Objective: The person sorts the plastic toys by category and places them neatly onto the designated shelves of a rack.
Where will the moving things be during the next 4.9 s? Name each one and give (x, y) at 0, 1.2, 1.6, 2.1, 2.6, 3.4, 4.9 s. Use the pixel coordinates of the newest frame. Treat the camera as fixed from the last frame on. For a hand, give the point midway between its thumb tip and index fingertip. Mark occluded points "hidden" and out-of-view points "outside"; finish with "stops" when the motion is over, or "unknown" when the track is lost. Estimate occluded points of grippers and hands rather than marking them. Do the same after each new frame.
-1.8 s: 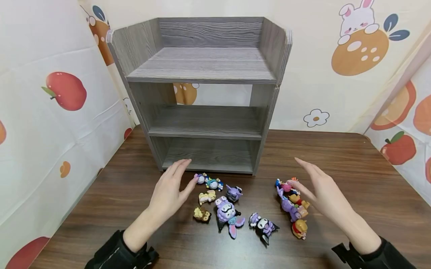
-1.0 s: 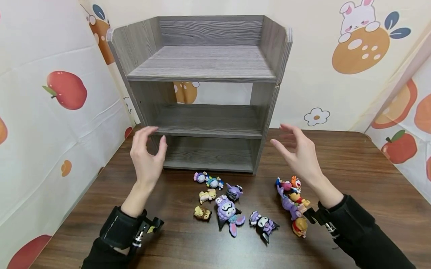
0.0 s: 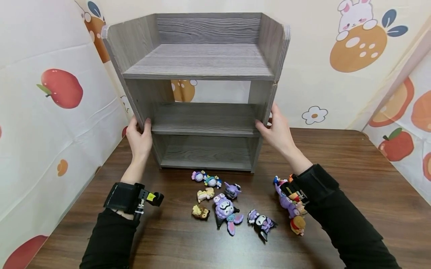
gray wooden three-tier rack: (203, 99) (215, 100) (229, 102) (248, 103) (255, 104) stops
left hand: (145, 116) (157, 119) (170, 120) (184, 118) (189, 118) stops
right hand: (261, 110) (276, 115) (290, 118) (308, 119) (314, 121) (314, 122) (299, 181)

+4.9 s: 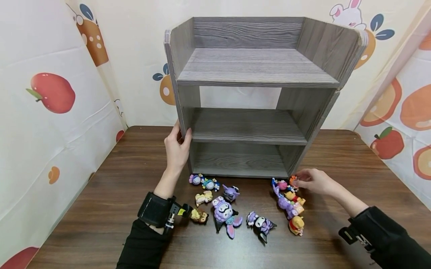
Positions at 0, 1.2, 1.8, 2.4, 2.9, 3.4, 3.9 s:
Doraemon figure with orange crab hat: (294, 182) (300, 177) (312, 163) (328, 124) (336, 75) (323, 58) (317, 59)
right hand: (296, 182) (302, 176) (313, 165) (329, 125) (339, 76) (328, 57) (324, 58)

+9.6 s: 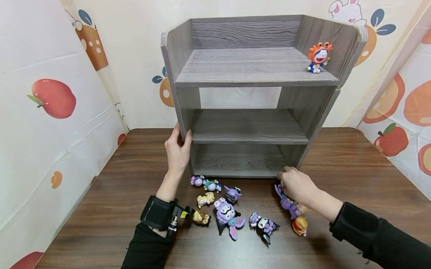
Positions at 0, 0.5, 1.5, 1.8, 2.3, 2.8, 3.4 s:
Doraemon figure with pink hat: (283, 184) (285, 183) (286, 181) (287, 176) (294, 156) (298, 100) (288, 52)
right hand: (286, 187) (286, 180) (286, 184) (287, 177) (291, 156) (297, 102) (282, 53)

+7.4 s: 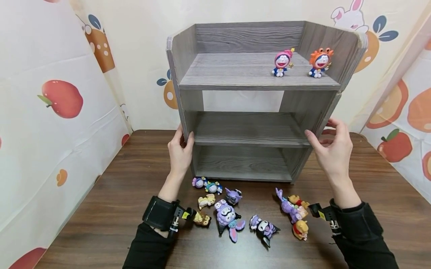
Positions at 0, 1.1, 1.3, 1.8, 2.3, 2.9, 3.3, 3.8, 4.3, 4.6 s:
Doraemon figure with purple hat: (199, 182) (199, 182) (199, 182) (199, 182) (199, 182) (199, 182) (201, 181) (200, 181) (200, 170) (205, 157)
left hand: (188, 126) (188, 126) (190, 127) (188, 143) (191, 168) (199, 181) (200, 183) (199, 182) (199, 169) (204, 154)
right hand: (319, 124) (312, 131) stops

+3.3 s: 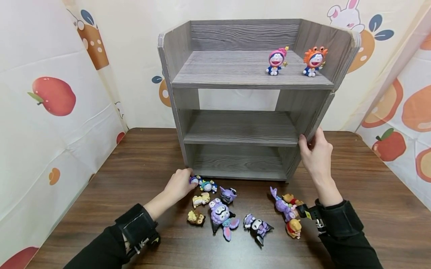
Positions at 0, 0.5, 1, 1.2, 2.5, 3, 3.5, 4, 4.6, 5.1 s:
Doraemon figure with purple hat: (195, 180) (195, 180) (193, 170) (197, 157) (232, 48) (238, 58) (240, 64) (241, 65) (239, 60) (239, 60)
left hand: (195, 182) (194, 181) (193, 168) (197, 154) (234, 38) (239, 48) (242, 53) (245, 49) (249, 41) (254, 97)

